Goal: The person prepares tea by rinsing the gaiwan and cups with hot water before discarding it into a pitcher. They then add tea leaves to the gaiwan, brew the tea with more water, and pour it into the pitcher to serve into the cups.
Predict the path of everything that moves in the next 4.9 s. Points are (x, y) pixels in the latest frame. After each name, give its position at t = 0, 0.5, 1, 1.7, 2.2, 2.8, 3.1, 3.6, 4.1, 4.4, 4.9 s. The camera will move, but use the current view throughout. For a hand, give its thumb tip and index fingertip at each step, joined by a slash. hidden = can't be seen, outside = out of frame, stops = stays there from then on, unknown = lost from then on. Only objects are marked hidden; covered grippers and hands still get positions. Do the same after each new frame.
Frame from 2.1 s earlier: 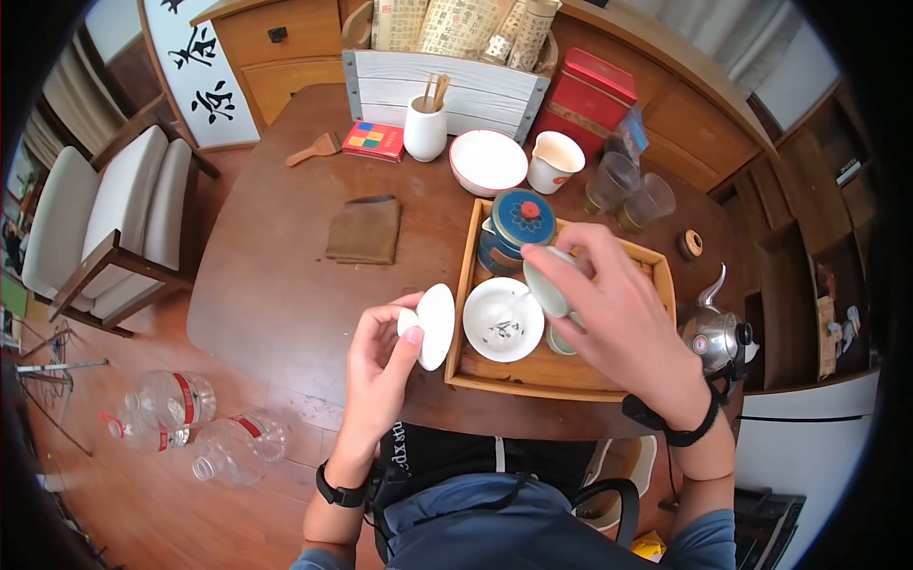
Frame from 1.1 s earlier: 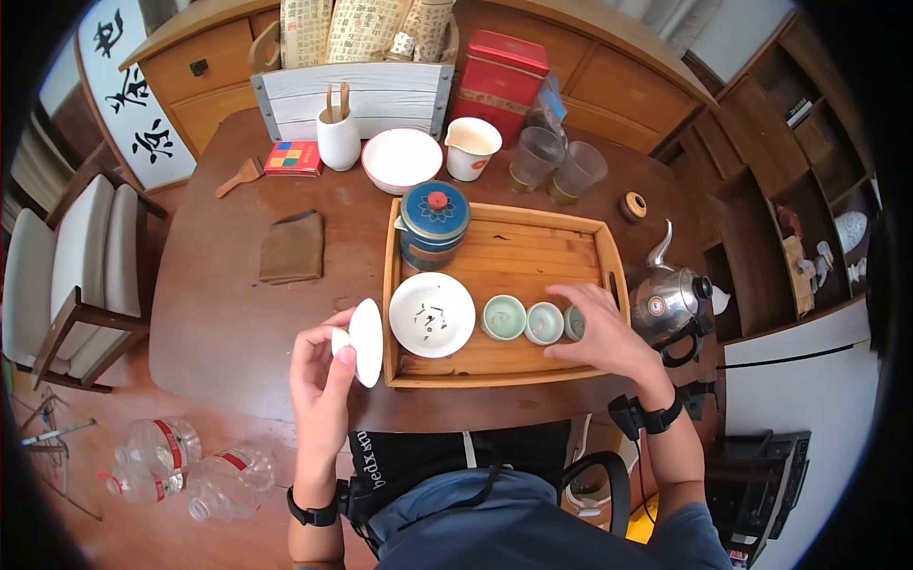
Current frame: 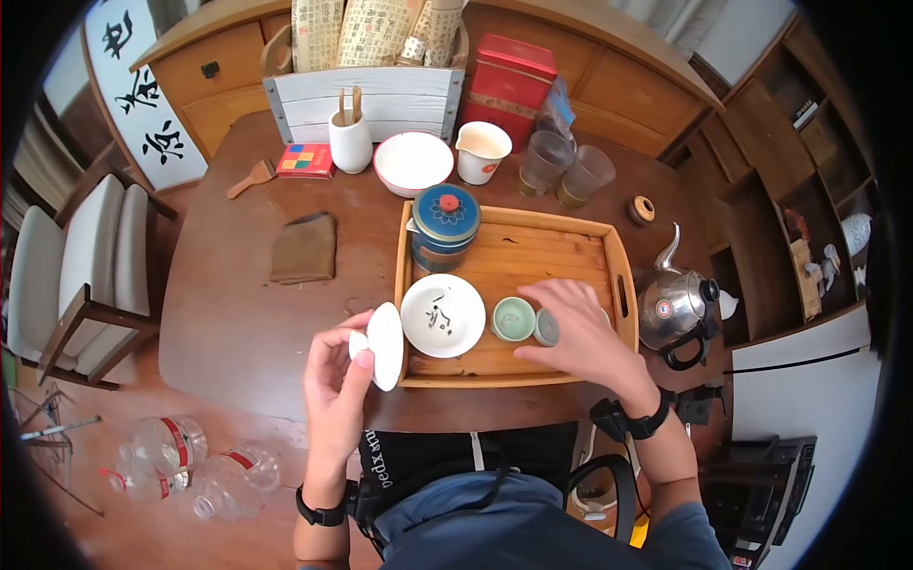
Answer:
white gaiwan lid: (382, 346) (378, 346) (377, 346) (370, 344) (374, 346) (384, 350) (375, 349) (371, 349) (371, 352) (370, 354) (363, 354)
green celadon teacup: (514, 319) (510, 318) (506, 300) (477, 262) (523, 305) (513, 324) stops
blue lid with red knob: (447, 211) (447, 211) (447, 211) (447, 211) (447, 211) (447, 211) (447, 211) (446, 210) (464, 161) (445, 208) (442, 210)
left hand: (367, 351)/(362, 333) (363, 351)/(357, 334) (363, 353)/(355, 335) (356, 352)/(347, 335) (361, 352)/(351, 333) (371, 355)/(360, 339) (363, 355)/(352, 338) (357, 355)/(346, 336) (357, 359)/(347, 339) (356, 361)/(345, 341) (350, 361)/(340, 341)
right hand: (524, 353)/(526, 293) (508, 345)/(504, 296) (504, 331)/(497, 278) (494, 291)/(456, 232) (521, 335)/(518, 286) (512, 282)/(517, 234) (451, 249)/(443, 186) (449, 249)/(431, 186) (460, 203)/(444, 131) (448, 248)/(430, 182) (452, 249)/(429, 191)

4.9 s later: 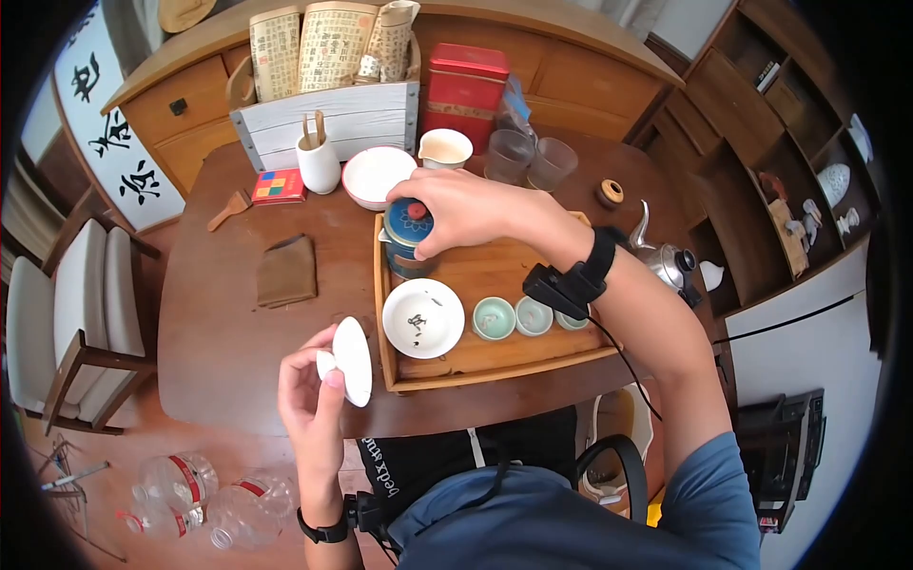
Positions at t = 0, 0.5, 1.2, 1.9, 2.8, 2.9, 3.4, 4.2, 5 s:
white gaiwan lid: (349, 362) (356, 359) (432, 316) stops
blue lid with red knob: (411, 218) (408, 220) (407, 221) (410, 215) (408, 148) (403, 182) (417, 189) (526, 222) (527, 222)
dark blue ceramic cup: hidden hidden hidden (399, 236) (393, 180) (394, 209) (407, 215) (516, 240) hidden
left hand: (338, 369)/(327, 352) (346, 368)/(333, 349) (431, 327)/(419, 300) (432, 332)/(417, 295) (438, 347)/(416, 291) (438, 347)/(416, 291) (439, 346)/(415, 293) (438, 351)/(414, 296) (424, 343)/(393, 289)
right hand: (423, 254)/(396, 202) (419, 259)/(394, 207) (421, 258)/(395, 206) (423, 249)/(394, 196) (412, 204)/(388, 136) (414, 227)/(390, 163) (421, 227)/(396, 154) (522, 255)/(511, 198) (421, 274)/(404, 207)

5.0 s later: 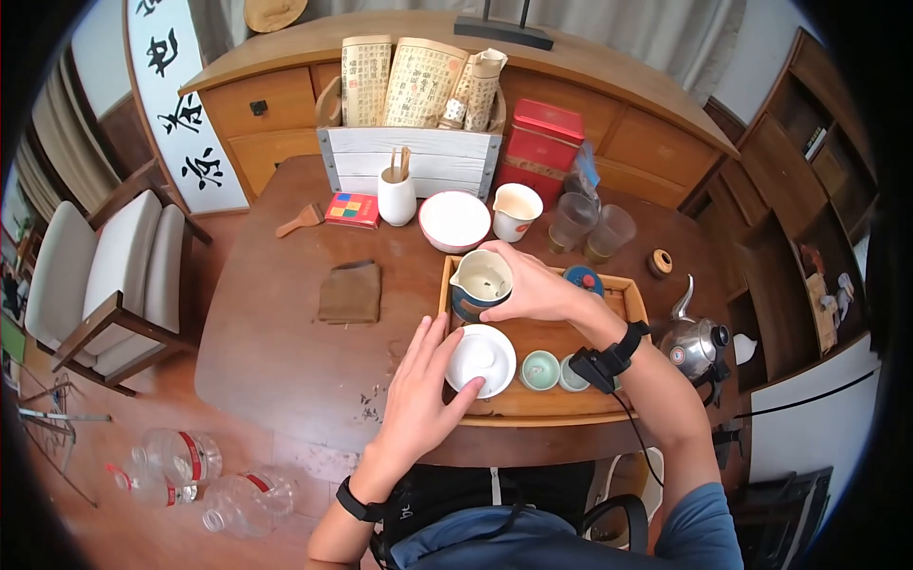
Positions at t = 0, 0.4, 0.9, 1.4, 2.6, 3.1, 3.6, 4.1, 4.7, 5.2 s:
blue ceramic pitcher with spout: (481, 286) (559, 277) (676, 361) (674, 376) (679, 371) (644, 366) (635, 362) (612, 361) (599, 360) (605, 338)
left hand: (477, 384)/(458, 330) (531, 375)/(516, 309) (642, 435)/(642, 366) (646, 447)/(643, 382) (649, 447)/(649, 380) (613, 438)/(617, 379) (612, 440)/(613, 380) (588, 448)/(586, 379) (581, 449)/(579, 381) (575, 447)/(585, 384)
right hand: (484, 321)/(476, 255) (539, 317)/(543, 239) (646, 400)/(677, 336) (649, 413)/(678, 358) (660, 411)/(685, 351) (628, 411)/(648, 346) (628, 407)/(645, 340) (603, 409)/(619, 337) (603, 409)/(610, 334) (600, 390)/(624, 304)

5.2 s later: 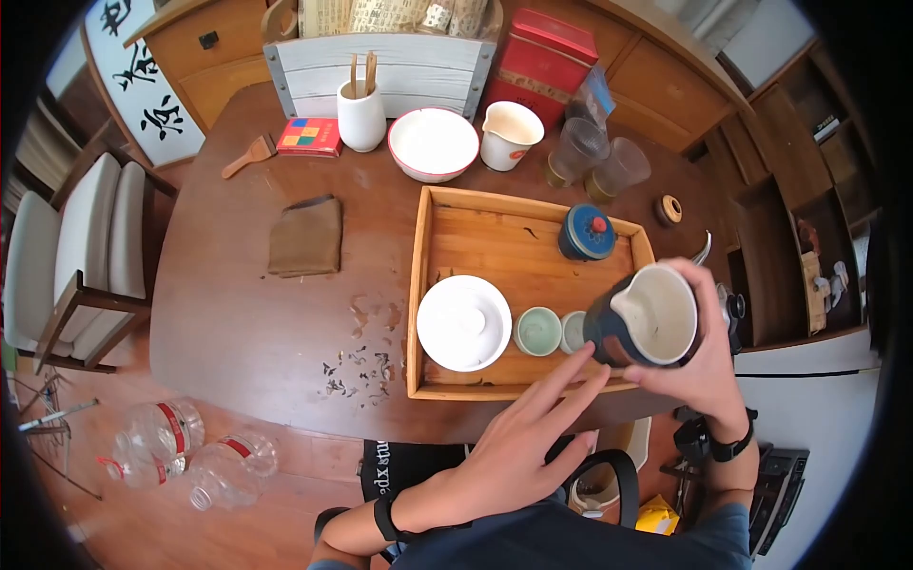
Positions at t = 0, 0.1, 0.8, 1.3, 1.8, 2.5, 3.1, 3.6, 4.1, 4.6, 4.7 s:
white gaiwan lid: (465, 322) (465, 322) (465, 322) (463, 322) (481, 296) (514, 263) (473, 193) (466, 191) (466, 184) (476, 195) (477, 197)
blue ceramic pitcher with spout: (643, 318) (628, 267) (465, 211) (461, 226) stops
left hand: (585, 440)/(604, 366) (576, 448)/(600, 379) (460, 400)/(461, 345) (478, 370)/(419, 275) (483, 368)/(416, 265) (487, 364)/(413, 272) (487, 365)/(415, 273) (485, 367)/(414, 272) (483, 366)/(413, 273) (475, 366)/(414, 270) (474, 366)/(414, 271)
right hand: (622, 375)/(656, 266) (613, 325)/(641, 213) (467, 248)/(471, 175) (472, 353)/(476, 309) (485, 324)/(489, 301) (525, 282)/(530, 254) (476, 191)/(479, 172) (473, 189)/(471, 169) (473, 184)/(472, 164) (510, 205)/(500, 167) (539, 224)/(531, 178)

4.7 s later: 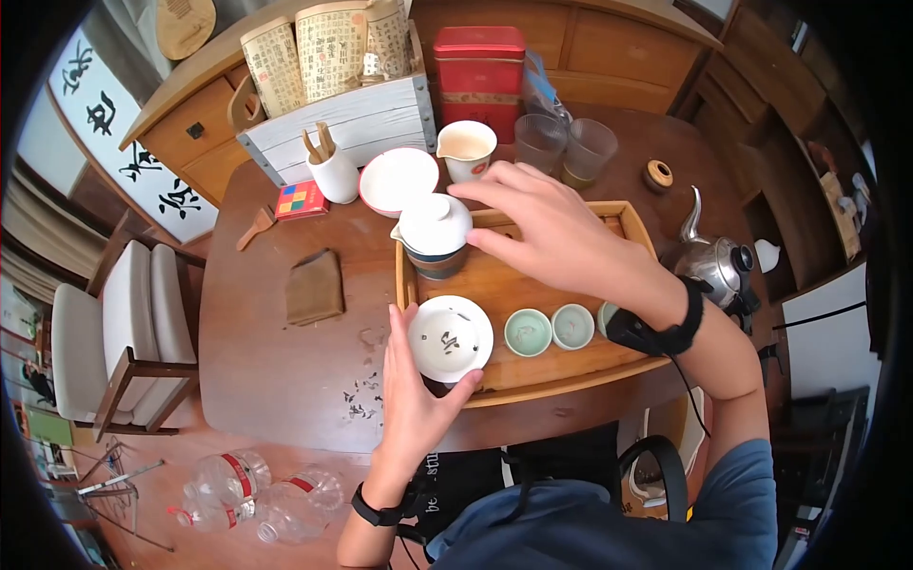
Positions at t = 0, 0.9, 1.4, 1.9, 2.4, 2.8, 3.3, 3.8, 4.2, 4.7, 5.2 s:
pale celadon teacup: (572, 326) (572, 326) (572, 326) (572, 326) (572, 326) (572, 326) (572, 326) (572, 326) (572, 326) (577, 311) (521, 312)
green celadon teacup: (608, 319) (616, 317) (600, 305) (523, 298) (459, 298) (431, 289) (476, 305) (619, 310) hidden hidden hidden
right hand: (476, 237)/(461, 196) (611, 346)/(621, 296) (599, 337)/(603, 279) (531, 336)/(523, 268) (486, 323)/(459, 268) (470, 313)/(425, 264) (515, 325)/(472, 275) (619, 335)/(620, 287) (579, 357)/(573, 295) (577, 342)/(569, 288) (522, 349)/(499, 283)

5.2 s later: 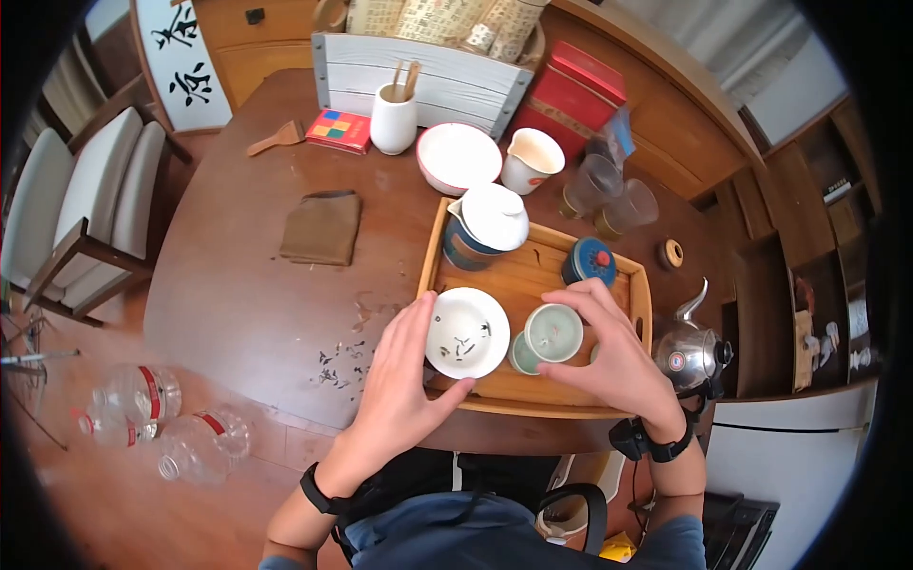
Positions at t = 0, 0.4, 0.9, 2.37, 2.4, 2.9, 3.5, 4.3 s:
pale celadon teacup: (553, 332) (521, 312) (599, 325) hidden hidden hidden hidden (584, 356)
green celadon teacup: (524, 356) (524, 356) (524, 356) (527, 322) (523, 322) (526, 304) (552, 341) (547, 350)
right hand: (545, 367)/(547, 299) (539, 338)/(510, 276) (587, 357)/(598, 299) (520, 358)/(516, 291) (518, 355)/(512, 289) (545, 329)/(502, 274) (547, 372)/(554, 318) (552, 372)/(558, 313)

